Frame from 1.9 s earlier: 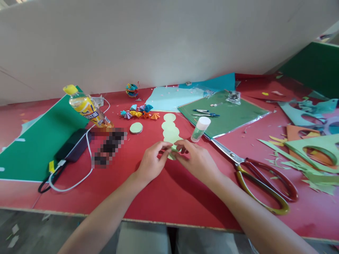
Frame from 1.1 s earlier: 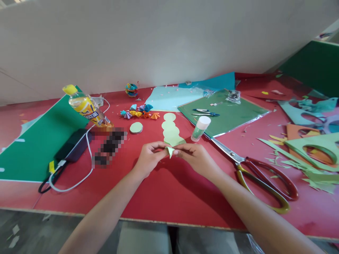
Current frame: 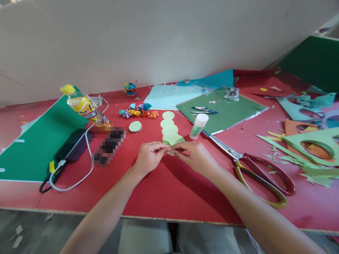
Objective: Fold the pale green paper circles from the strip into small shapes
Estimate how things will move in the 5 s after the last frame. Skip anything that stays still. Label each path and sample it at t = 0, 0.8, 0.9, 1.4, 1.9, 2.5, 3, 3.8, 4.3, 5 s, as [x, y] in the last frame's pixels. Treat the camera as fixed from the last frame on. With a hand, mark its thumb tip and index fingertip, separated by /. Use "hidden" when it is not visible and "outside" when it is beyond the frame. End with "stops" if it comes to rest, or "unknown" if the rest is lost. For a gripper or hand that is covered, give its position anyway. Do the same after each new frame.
folded pale green paper piece: [171, 147] [171, 146] [168, 147] [154, 142] [150, 134] stops
left hand: [169, 148]/[172, 149] [166, 145]/[165, 136] [168, 150]/[169, 142] [156, 143]/[161, 136] [168, 149]/[168, 140] [171, 156]/[169, 145] [164, 150]/[167, 143] [161, 142]/[163, 141] [169, 147]/[166, 138] [169, 147]/[167, 142]
right hand: [173, 151]/[170, 153] [176, 149]/[171, 145] [177, 149]/[171, 145] [176, 148]/[172, 149] [176, 148]/[171, 149] [172, 151]/[165, 144] [173, 148]/[168, 146] [172, 145]/[172, 133] [172, 145]/[173, 138] [172, 144]/[172, 146]

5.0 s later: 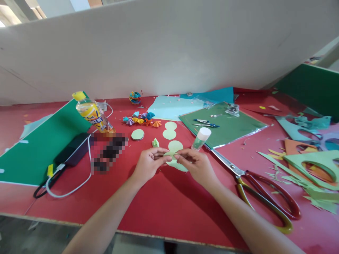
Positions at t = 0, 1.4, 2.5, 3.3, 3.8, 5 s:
left hand: [172, 158]/[170, 152] [172, 160]/[172, 153] [170, 153]/[171, 153] [175, 160]/[176, 161] [178, 165]/[176, 163] [171, 157]/[170, 153]
right hand: [176, 155]/[175, 157] [175, 158]/[172, 153] [174, 163]/[171, 164] [174, 157]/[174, 158] [175, 158]/[173, 159] [176, 159]/[173, 150]

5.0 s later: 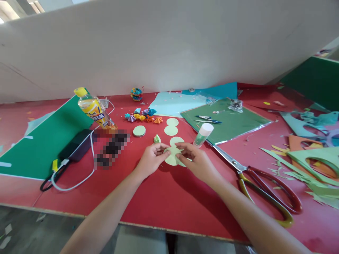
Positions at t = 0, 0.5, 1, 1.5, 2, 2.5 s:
left hand: [173, 152]/[171, 149] [176, 154]/[178, 156] [174, 151]/[176, 152] [174, 151]/[176, 155] [174, 151]/[174, 159] [175, 152]/[175, 156]
right hand: [178, 154]/[174, 146] [179, 153]/[177, 152] [177, 155]/[174, 155] [176, 153]/[175, 153] stops

